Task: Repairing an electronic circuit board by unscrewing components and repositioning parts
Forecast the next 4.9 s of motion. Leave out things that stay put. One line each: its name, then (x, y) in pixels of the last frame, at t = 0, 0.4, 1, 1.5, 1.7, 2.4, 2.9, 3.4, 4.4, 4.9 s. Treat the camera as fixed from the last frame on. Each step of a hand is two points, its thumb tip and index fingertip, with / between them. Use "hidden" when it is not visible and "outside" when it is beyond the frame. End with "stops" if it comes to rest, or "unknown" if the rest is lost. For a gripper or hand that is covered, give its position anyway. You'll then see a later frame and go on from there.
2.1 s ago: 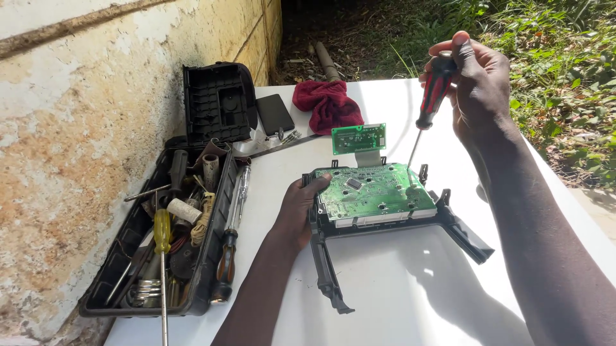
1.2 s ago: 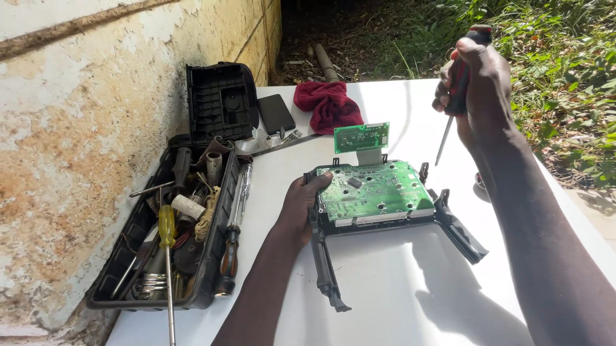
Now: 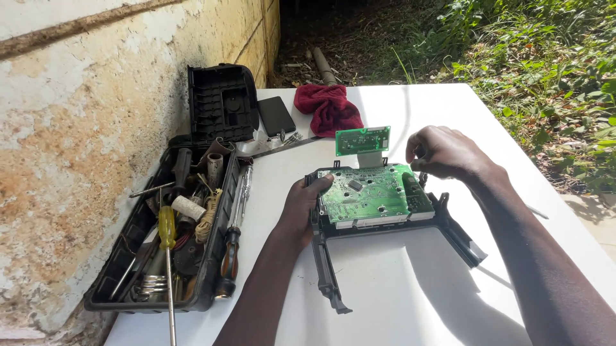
red and black screwdriver: (532, 210) (508, 159) (548, 171) (429, 141) (410, 143) (406, 146) (377, 165) (367, 169) (326, 180) (344, 164)
left hand: (343, 172)/(331, 182) (333, 177)/(336, 182) (331, 177)/(331, 181) (332, 177)/(333, 181) (333, 176)/(333, 180) (340, 176)/(337, 182) (339, 174)/(334, 182) (339, 175)/(332, 184) (331, 176)/(329, 177) (330, 176)/(327, 179)
right hand: (407, 162)/(412, 158) (496, 175)/(490, 179) (505, 110)/(500, 106) (469, 54)/(452, 101) (435, 68)/(424, 107) (425, 66)/(414, 112) (403, 81)/(393, 125) (388, 86)/(378, 132) (318, 116)/(324, 152) (345, 109)/(353, 122)

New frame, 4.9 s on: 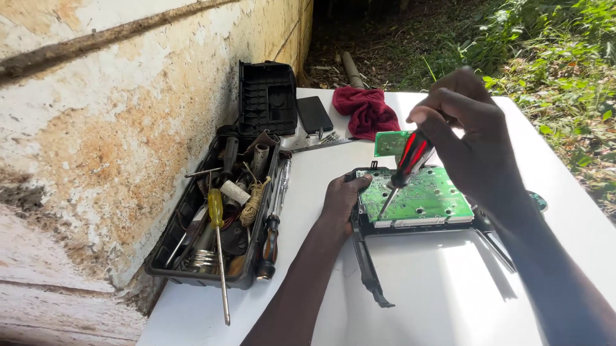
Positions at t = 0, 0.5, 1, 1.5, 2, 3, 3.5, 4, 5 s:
red and black screwdriver: (407, 163) (411, 167) (411, 170) (407, 167) (475, 188) (392, 224) (386, 230) (392, 227) (553, 190)
left hand: (372, 177)/(368, 179) (371, 177)/(366, 178) (370, 176)/(366, 177) (371, 177)/(366, 178) (361, 164)/(364, 182) (367, 165)/(367, 183) (364, 166)/(367, 182) (369, 164)/(371, 182) (362, 167)/(377, 178)
right hand: (417, 110)/(419, 123) (402, 134)/(413, 136) (396, 148)/(430, 145) (419, 149)/(407, 131) (436, 134)/(450, 145) (384, 225)/(385, 223) (382, 228)/(384, 223) (381, 226)/(387, 223) (530, 195)/(529, 189)

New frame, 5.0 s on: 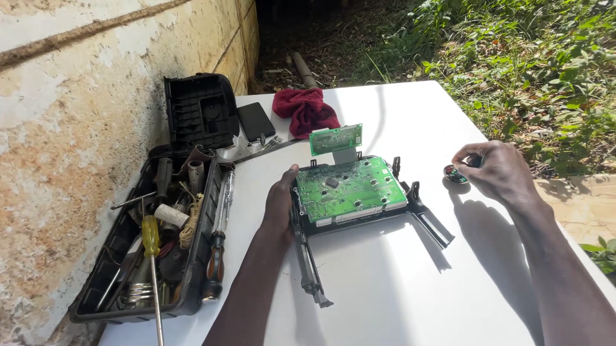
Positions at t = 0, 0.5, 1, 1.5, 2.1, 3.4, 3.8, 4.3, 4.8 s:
red and black screwdriver: (475, 161) (470, 161) (412, 192) (407, 196) (407, 197) (406, 197) (394, 203) (387, 207) (387, 202)
green circuit board assembly in black plastic housing: (350, 191) (350, 193) (347, 194) (342, 196) (341, 195) (338, 195) (332, 196) (321, 196) (325, 182)
left hand: (298, 168)/(315, 176) (301, 169)/(314, 175) (301, 169)/(305, 162) (311, 194)/(294, 167) (324, 234)/(299, 168) (322, 229)/(287, 162) (285, 186)/(281, 182) (278, 178)/(279, 172) (281, 162)/(282, 150)
right hand: (457, 169)/(456, 163) (446, 162)/(451, 165) (385, 204)/(387, 174) (378, 209)/(386, 179) (378, 214)/(383, 188) (379, 212)/(385, 191) (367, 215)/(381, 192) (361, 217)/(370, 184) (361, 206)/(372, 168)

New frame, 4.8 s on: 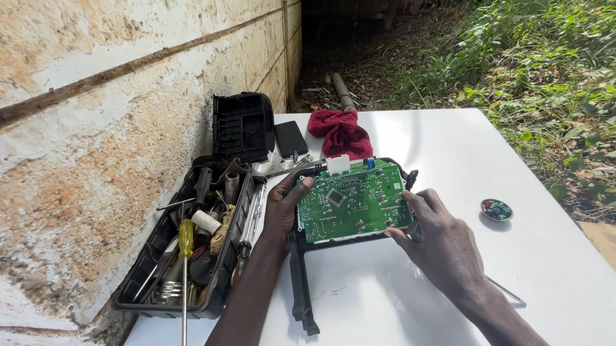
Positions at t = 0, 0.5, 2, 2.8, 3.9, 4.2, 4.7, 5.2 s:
red and black screwdriver: (416, 231) (421, 230) (446, 213) (277, 188) (262, 217) stops
green circuit board assembly in black plastic housing: (352, 204) (352, 204) (364, 217) (368, 213) (355, 215) stops
left hand: (311, 181)/(312, 168) (304, 183)/(309, 173) (306, 188)/(322, 180) (311, 186)/(322, 181) (306, 188)/(318, 177) (308, 188)/(320, 180) (310, 190)/(321, 181) (301, 182)/(316, 180)
right hand: (387, 232)/(402, 194) (388, 232)/(400, 190) (414, 202)/(426, 188) (271, 157)/(278, 154) (328, 255)/(308, 184) (329, 257)/(313, 188) (329, 255)/(318, 189) (331, 247)/(325, 186)

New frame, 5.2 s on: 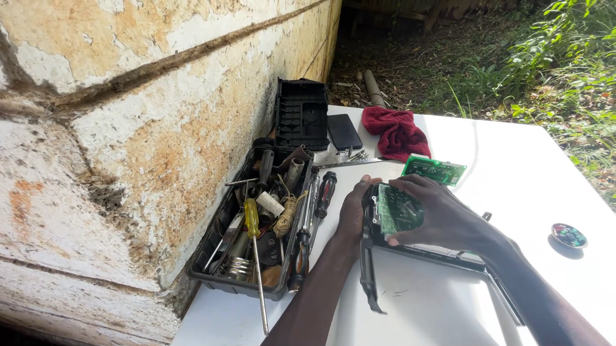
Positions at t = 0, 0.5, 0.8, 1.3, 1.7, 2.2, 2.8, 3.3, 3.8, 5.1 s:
green circuit board assembly in black plastic housing: (427, 221) (428, 208) (420, 208) (420, 206) (420, 205) (420, 204) (412, 202) (408, 198) (409, 191) (403, 190)
left hand: (368, 179)/(381, 179) (395, 199)/(403, 187) (384, 193)/(393, 190) (394, 208)/(393, 196) (394, 214)/(394, 198) (390, 215)/(391, 198) (387, 201)/(384, 185) (374, 190)/(364, 171) (372, 188)/(368, 158) (371, 173)/(375, 150)
right hand: (396, 250)/(393, 187) (387, 179)/(424, 149) (392, 195)/(422, 157) (414, 236)/(438, 188) (415, 235)/(439, 191) (417, 236)/(439, 192) (405, 235)/(433, 189) (464, 206)/(471, 189) (448, 223)/(449, 200) (468, 209)/(481, 187)

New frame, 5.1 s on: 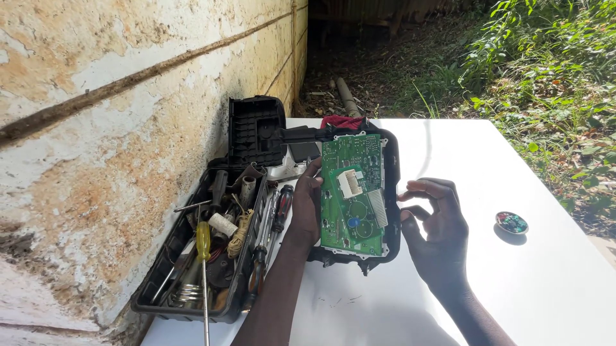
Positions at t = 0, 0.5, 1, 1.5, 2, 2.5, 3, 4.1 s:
green circuit board assembly in black plastic housing: (355, 196) (348, 188) (361, 200) (375, 210) (394, 205) (381, 210) (377, 218) (376, 218)
left hand: (321, 182)/(325, 159) (313, 179)/(319, 155) (327, 180)/(340, 158) (351, 197)/(364, 178) (386, 232)/(410, 214) (378, 209)/(382, 220) (370, 206)/(385, 201) (369, 203)/(381, 197)
right hand: (403, 210)/(411, 188) (393, 219)/(396, 193) (404, 206)/(386, 196) (405, 209)/(377, 205) (407, 215)/(386, 207) (401, 217)/(387, 234) (402, 233)/(396, 222) (398, 243)/(394, 217)

